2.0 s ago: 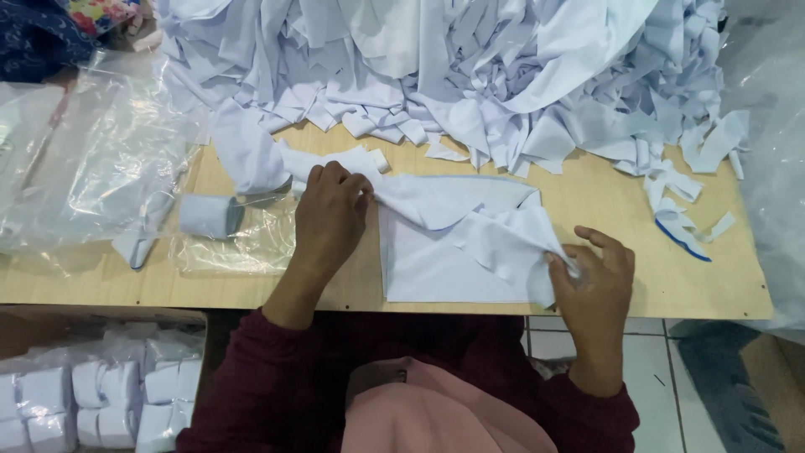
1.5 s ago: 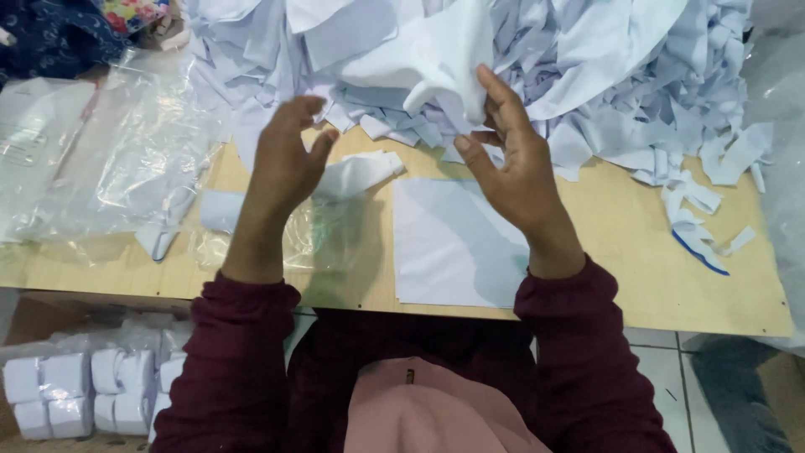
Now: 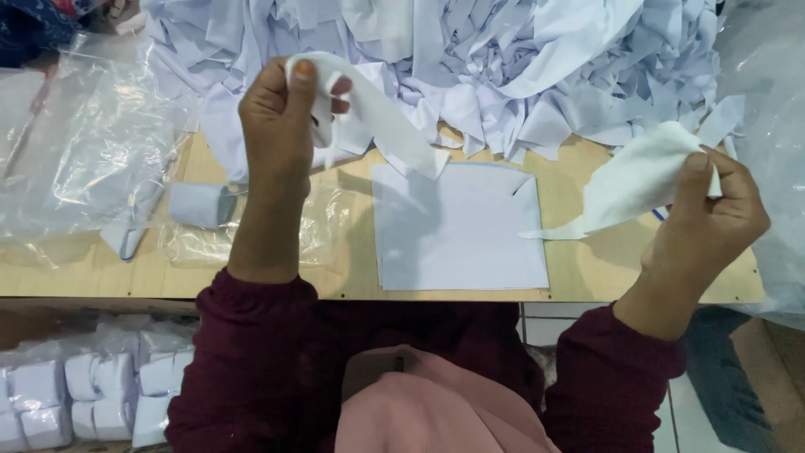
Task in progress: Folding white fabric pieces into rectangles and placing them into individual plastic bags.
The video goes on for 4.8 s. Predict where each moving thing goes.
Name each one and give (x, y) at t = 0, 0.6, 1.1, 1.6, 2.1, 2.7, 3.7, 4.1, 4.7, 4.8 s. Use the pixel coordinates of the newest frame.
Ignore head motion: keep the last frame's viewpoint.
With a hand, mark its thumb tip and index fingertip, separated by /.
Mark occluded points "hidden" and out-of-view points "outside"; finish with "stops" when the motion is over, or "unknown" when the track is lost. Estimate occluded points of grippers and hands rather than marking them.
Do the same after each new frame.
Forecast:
white fabric scrap: (358, 107) (333, 105) stops
long white fabric strip: (635, 179) (494, 215) (500, 210) (508, 220) (501, 223) (483, 221) (458, 221) (465, 221) (477, 222) (482, 223)
left hand: (308, 65)/(323, 72) (406, 191)/(394, 198) (415, 212)/(407, 211) (393, 214)/(389, 199) (386, 202)/(387, 183) (387, 207)/(387, 196) (387, 216)/(387, 213) (399, 205)/(396, 208) (391, 217)/(400, 207) (396, 220)/(408, 214)
right hand: (700, 151)/(696, 150) (592, 179)/(590, 170) (628, 220)/(628, 217) (667, 229)/(668, 206) (655, 243)/(640, 225) (587, 199)/(582, 184) (530, 217)/(537, 222) (532, 214)/(532, 226) (554, 219)/(559, 227) (571, 218)/(569, 227)

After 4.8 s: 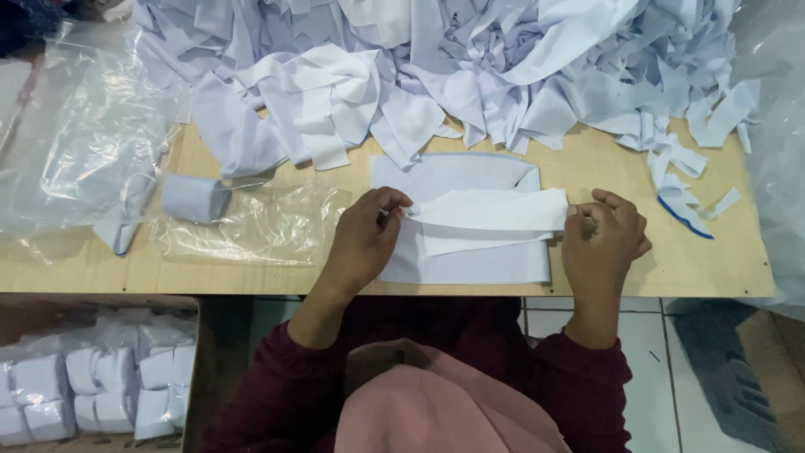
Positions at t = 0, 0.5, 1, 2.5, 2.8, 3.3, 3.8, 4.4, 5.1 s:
long white fabric strip: (484, 216) (493, 218) (512, 214) (450, 217) (450, 217) (454, 217) (456, 203) hidden hidden
white fabric piece with blue edge: (462, 229) (462, 229) (462, 229) (462, 229) (449, 230) (454, 215) (456, 212) (459, 221) (458, 227)
left hand: (395, 213)/(408, 207) (410, 213)/(409, 209) (433, 224)/(431, 219) (389, 280)/(385, 274) (389, 278)/(383, 274) (382, 243)/(383, 242) (381, 197)/(373, 183) (375, 203)/(385, 197) (459, 268)/(462, 224)
right hand: (576, 211)/(574, 220) (575, 214)/(584, 221) (586, 214)/(597, 213) (544, 248)/(537, 229) (555, 262)/(545, 240) (553, 241)/(554, 235) (538, 205)/(545, 203) (545, 212)/(536, 199) (532, 226)/(553, 209)

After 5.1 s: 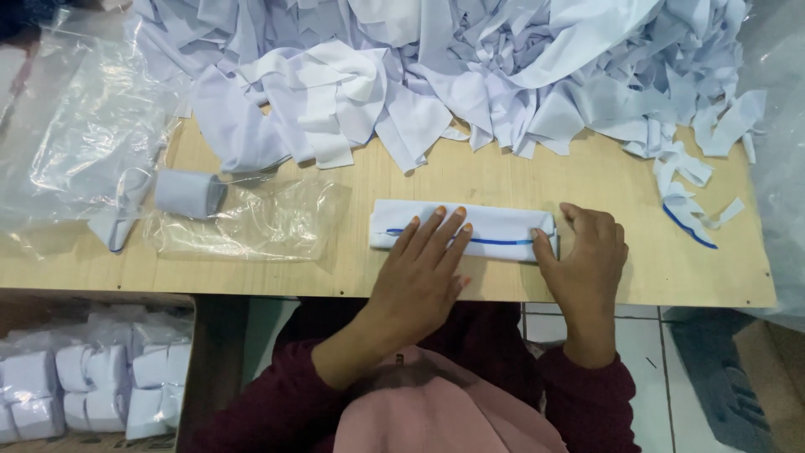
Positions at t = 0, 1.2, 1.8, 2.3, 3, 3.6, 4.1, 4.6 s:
white fabric piece with blue edge: (465, 230) (469, 227) (469, 228) (424, 220) (405, 222) (427, 220) (466, 222) (474, 222)
left hand: (466, 272)/(470, 228) (492, 285)/(471, 215) (503, 295)/(484, 222) (489, 301)/(460, 247) (354, 223)/(367, 207) (356, 208)/(380, 196) (378, 214)/(388, 196) (403, 226)/(406, 216)
right hand: (538, 231)/(560, 213) (542, 224)/(561, 188) (552, 232)/(564, 202) (464, 204)/(464, 168) (431, 220)/(429, 209) (381, 233)/(398, 219) (554, 196)/(543, 197) (547, 195)/(537, 152)

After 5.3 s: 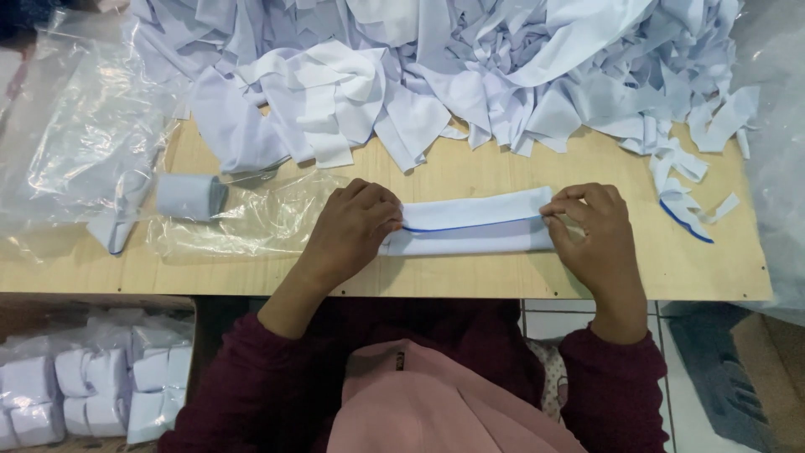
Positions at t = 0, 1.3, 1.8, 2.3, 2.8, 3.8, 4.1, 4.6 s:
white fabric piece with blue edge: (470, 224) (465, 211) (465, 208) (471, 215) (472, 224) (466, 232) stops
left hand: (397, 222)/(396, 222) (399, 229)/(395, 226) (397, 204)/(384, 157) (390, 213)/(406, 197) (386, 234)/(397, 232) (414, 275)/(437, 269) (421, 279)/(446, 270) (432, 291)/(435, 281)
right hand: (550, 215)/(543, 213) (558, 217)/(557, 210) (536, 194)/(542, 158) (543, 200)/(540, 196) (555, 211)/(545, 214) (497, 150)/(490, 155) (551, 150)/(514, 149) (479, 207)/(496, 176)

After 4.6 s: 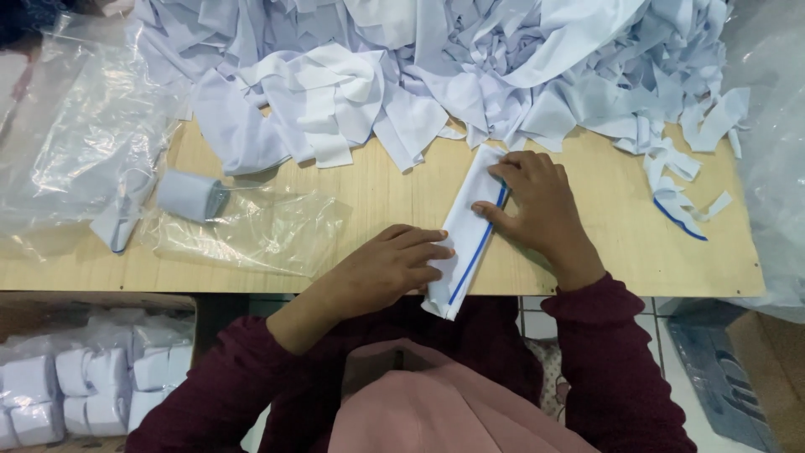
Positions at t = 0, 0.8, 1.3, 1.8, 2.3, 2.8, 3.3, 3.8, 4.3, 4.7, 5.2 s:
white fabric piece with blue edge: (468, 230) (484, 221) (479, 215) (478, 214) (488, 204) (488, 197) (483, 196) (487, 202) (459, 240) (472, 211) (563, 210)
clear plastic bag containing folded fabric: (247, 225) (247, 225) (247, 225) (247, 225) (247, 225) (247, 225) (247, 225) (247, 225) (247, 225) (248, 225) (428, 219)
left hand: (431, 286)/(434, 277) (479, 199)/(475, 205) (458, 214)/(456, 185) (438, 238)/(456, 229) (466, 210)/(466, 208) (471, 182)/(465, 175) (478, 198)/(467, 175) (470, 191)/(461, 180) (445, 233)/(443, 217) (302, 254)/(295, 217) (505, 267)/(498, 235)
right hand: (477, 204)/(493, 174) (519, 190)/(501, 193) (494, 194)/(502, 192) (494, 197)/(507, 188) (488, 256)/(501, 212) (504, 185)/(504, 188) (497, 190)/(504, 182) (496, 194)/(501, 185) (470, 235)/(470, 212) (493, 218)/(501, 200) (586, 219)/(598, 207)

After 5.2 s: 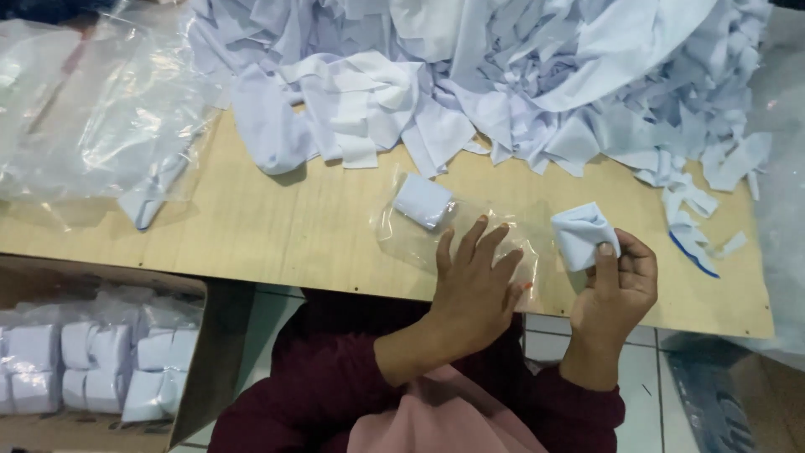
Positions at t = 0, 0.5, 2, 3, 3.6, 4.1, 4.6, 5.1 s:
white fabric piece with blue edge: (584, 235) (557, 274) (492, 220) (451, 195) (446, 192) (452, 192) (435, 198) (426, 193)
clear plastic bag containing folded fabric: (450, 230) (447, 233) (435, 222) (410, 205) (402, 225) (407, 230) (404, 231) (395, 227)
left hand: (523, 285)/(518, 253) (525, 270)/(517, 266) (434, 242)/(433, 215) (440, 165)/(440, 153) (376, 214)/(366, 205) (400, 215)/(393, 180) (434, 184)/(433, 176) (416, 186)/(409, 157)
right hand: (606, 246)/(619, 235) (575, 281)/(585, 269) (505, 205)/(502, 192) (457, 183)/(456, 172) (463, 188)/(459, 168) (474, 192)/(471, 172) (452, 193)/(452, 177) (448, 193)/(447, 178)

